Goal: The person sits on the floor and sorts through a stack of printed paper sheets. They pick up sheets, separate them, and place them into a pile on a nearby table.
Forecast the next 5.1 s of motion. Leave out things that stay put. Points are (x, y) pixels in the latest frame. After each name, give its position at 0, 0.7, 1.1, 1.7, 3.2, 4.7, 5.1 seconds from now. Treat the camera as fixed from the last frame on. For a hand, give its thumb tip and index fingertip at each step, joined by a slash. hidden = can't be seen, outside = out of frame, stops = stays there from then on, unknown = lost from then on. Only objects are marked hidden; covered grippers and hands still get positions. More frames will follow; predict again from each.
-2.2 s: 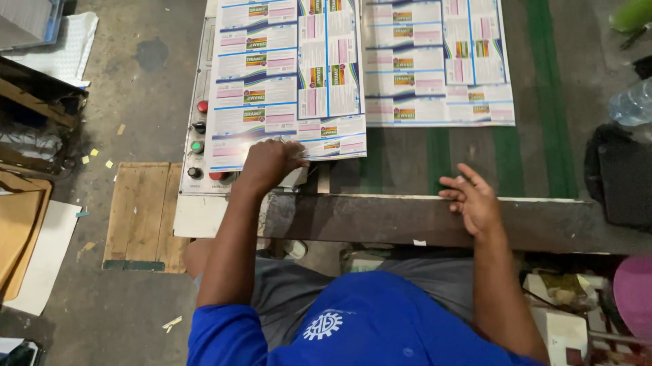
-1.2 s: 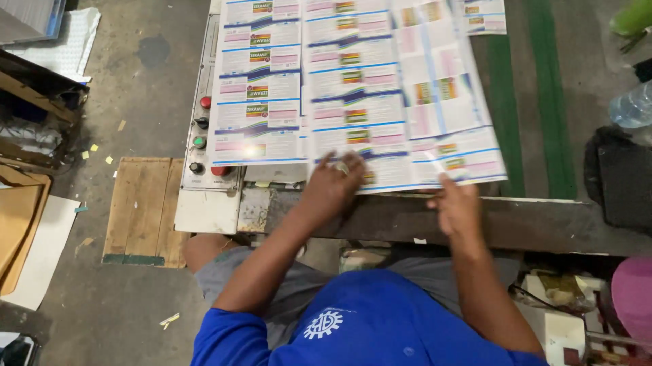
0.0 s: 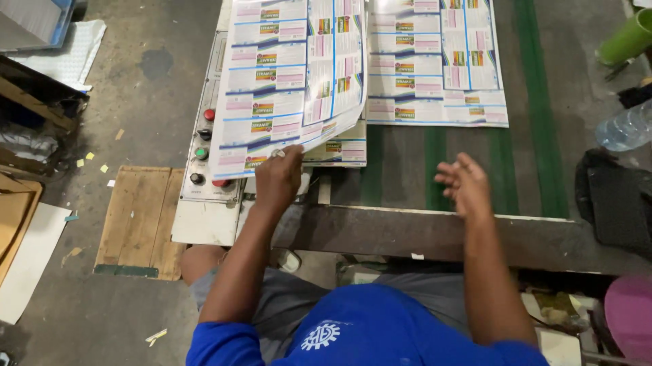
printed label sheet: (293, 76) (376, 120) (455, 120) (443, 67) hidden hidden hidden
printed label sheet: hidden (277, 98) (277, 98) (293, 84) (457, 115) (484, 52) hidden
printed label sheet: hidden hidden hidden hidden (299, 90) (398, 117) (461, 122)
left hand: (300, 157)/(300, 151) (359, 197)/(360, 181) (321, 171)/(300, 132) (299, 153)/(301, 149) (309, 171)/(303, 148) (333, 182)/(333, 164) (314, 172)/(302, 143)
right hand: (456, 165)/(459, 155) (443, 192)/(443, 184) (507, 203)/(510, 197) (482, 128)/(481, 123) (498, 200)/(493, 196) (453, 196)/(453, 186) (494, 210)/(493, 206)

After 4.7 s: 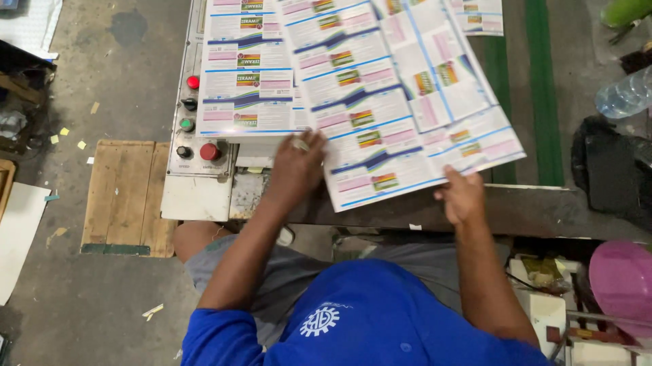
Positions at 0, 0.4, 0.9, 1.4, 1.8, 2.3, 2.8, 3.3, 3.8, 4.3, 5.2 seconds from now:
printed label sheet: (392, 86) (454, 91) (436, 55) (458, 25) (458, 25) hidden hidden hidden hidden hidden hidden
printed label sheet: (250, 56) (250, 56) (287, 58) (344, 62) (374, 79) (456, 86) (445, 57) (453, 7) (453, 7) hidden hidden
printed label sheet: hidden hidden hidden hidden (239, 57) (239, 57) (287, 49) (292, 44) (344, 92) (437, 99) (443, 32)
printed label sheet: hidden hidden hidden hidden hidden hidden hidden hidden (230, 44) (230, 44) (301, 39)
left hand: (325, 160)/(324, 142) (304, 151)/(290, 121) (286, 135)/(288, 132) (354, 181)/(359, 163) (339, 164)/(335, 144) (305, 140)/(289, 113) (287, 129)/(290, 124) (290, 128)/(293, 120) (370, 190)/(368, 170) (313, 147)/(285, 105) (291, 136)/(294, 125)
right hand: (446, 168)/(445, 159) (485, 181)/(484, 176) (456, 121)/(453, 116) (392, 177)/(386, 162) (435, 167)/(428, 164) (503, 180)/(501, 176) (471, 137)/(467, 131) (449, 148)/(456, 135) (400, 168)/(397, 161) (498, 177)/(496, 172) (471, 86)/(466, 84)

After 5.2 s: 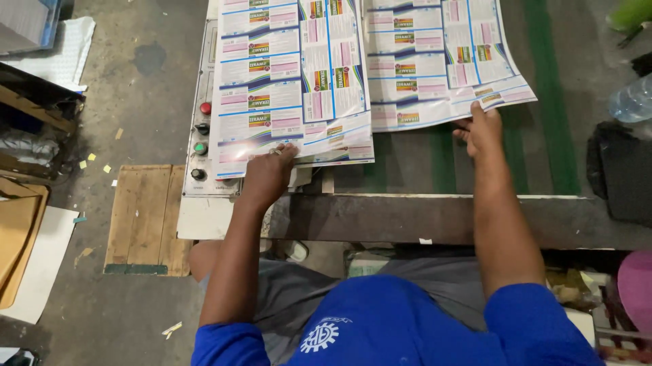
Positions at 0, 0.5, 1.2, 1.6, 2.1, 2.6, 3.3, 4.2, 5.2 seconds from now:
printed label sheet: (443, 51) (456, 23) hidden hidden hidden hidden hidden hidden hidden
printed label sheet: (295, 73) (338, 96) (465, 119) (449, 99) (453, 27) (453, 27) hidden hidden hidden
printed label sheet: hidden (239, 85) (239, 85) (298, 84) (303, 80) (369, 117) (457, 121) (450, 46) hidden
printed label sheet: hidden hidden hidden hidden hidden (246, 75) (287, 75) (312, 83) (469, 134)
printed label sheet: hidden hidden hidden hidden hidden hidden hidden (227, 110) (296, 85)
left hand: (292, 161)/(295, 151) (349, 189)/(360, 171) (303, 167)/(294, 141) (293, 158)/(295, 152) (304, 172)/(310, 155) (360, 205)/(364, 176) (296, 159)/(287, 141) (320, 176)/(327, 164) (302, 162)/(297, 145)
right hand: (475, 102)/(471, 100) (404, 194)/(399, 180) (506, 204)/(503, 199) (478, 178)/(473, 173) (454, 164)/(452, 158) (441, 180)/(436, 172) (506, 205)/(505, 198) (429, 192)/(426, 180) (510, 224)/(510, 216)

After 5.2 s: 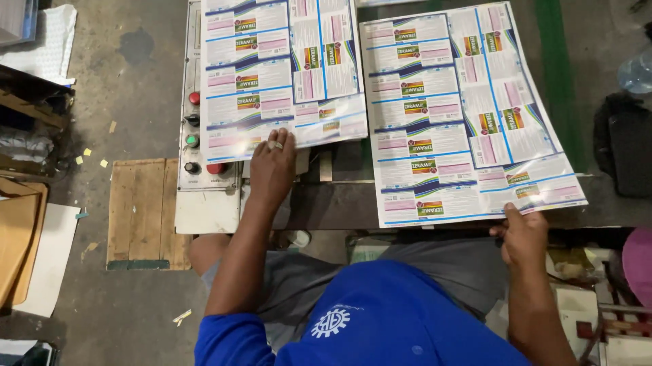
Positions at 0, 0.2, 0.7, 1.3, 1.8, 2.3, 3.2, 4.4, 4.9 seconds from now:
printed label sheet: (464, 114) (452, 105) (447, 39) (447, 39) hidden hidden hidden hidden hidden
printed label sheet: (283, 69) (284, 70) (291, 70) (346, 120) (468, 122) (452, 84) (461, 33) hidden hidden
printed label sheet: hidden hidden hidden (193, 156) (193, 156) (230, 158) (322, 166) (445, 95) (431, 78)
printed label sheet: hidden hidden hidden hidden hidden hidden (216, 84) (263, 104) (286, 145)
left hand: (295, 150)/(289, 133) (288, 143)/(288, 137) (305, 166)/(305, 154) (337, 164)/(332, 153) (302, 158)/(280, 120) (275, 152)/(279, 147) (354, 185)/(342, 161) (290, 153)/(290, 151) (366, 203)/(364, 197)
right hand: (508, 205)/(508, 197) (487, 194)/(483, 189) (471, 134)/(473, 121) (446, 181)/(442, 171) (537, 226)/(538, 213) (506, 166)/(503, 157) (442, 188)/(437, 175) (496, 155)/(493, 145) (411, 192)/(407, 178)

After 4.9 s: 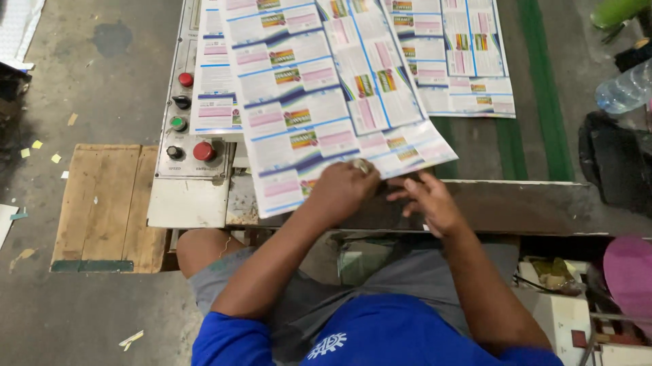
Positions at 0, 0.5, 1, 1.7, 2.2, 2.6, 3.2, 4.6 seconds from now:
printed label sheet: (326, 91) (404, 109) (460, 126) (419, 57) (419, 57) (419, 57) hidden hidden
printed label sheet: (216, 66) (216, 66) (291, 62) (262, 74) (319, 100) (385, 120) (419, 133) (437, 21)
printed label sheet: hidden hidden hidden hidden (219, 74) (219, 74) (219, 74) (286, 5)
left hand: (370, 186)/(369, 180) (309, 131)/(288, 98) (285, 125)/(285, 121) (302, 133)/(302, 127) (378, 198)/(372, 183) (313, 131)/(283, 98) (323, 139)/(306, 104) (288, 126)/(289, 122)
right hand: (409, 182)/(403, 170) (481, 193)/(479, 188) (510, 219)/(507, 212) (476, 163)/(478, 152) (416, 172)/(405, 167) (473, 199)/(469, 192) (505, 210)/(503, 203) (486, 84)/(487, 77)

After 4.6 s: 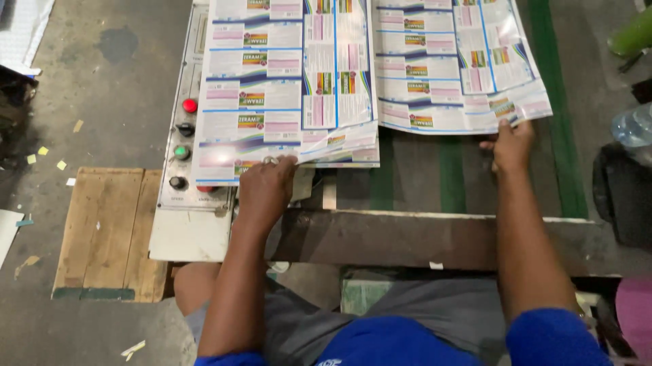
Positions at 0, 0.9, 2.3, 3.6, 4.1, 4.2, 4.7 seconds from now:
printed label sheet: (456, 56) outside hidden hidden hidden hidden hidden
printed label sheet: (290, 76) (350, 6) outside hidden hidden hidden hidden
printed label sheet: hidden (223, 81) (299, 31) (457, 60) outside stops
printed label sheet: hidden hidden (349, 142) (294, 66) (288, 61) (303, 66) (375, 95)
left hand: (292, 167)/(293, 162) (339, 158)/(348, 142) (296, 147)/(297, 138) (300, 165)/(305, 152) (308, 155)/(308, 142) (330, 168)/(332, 154) (328, 173)/(322, 156)
right hand: (504, 117)/(505, 109) (398, 173)/(387, 163) (481, 57)/(477, 56) (488, 135)/(484, 132) (470, 106)/(473, 96) (438, 137)/(434, 128) (454, 168)/(453, 157)

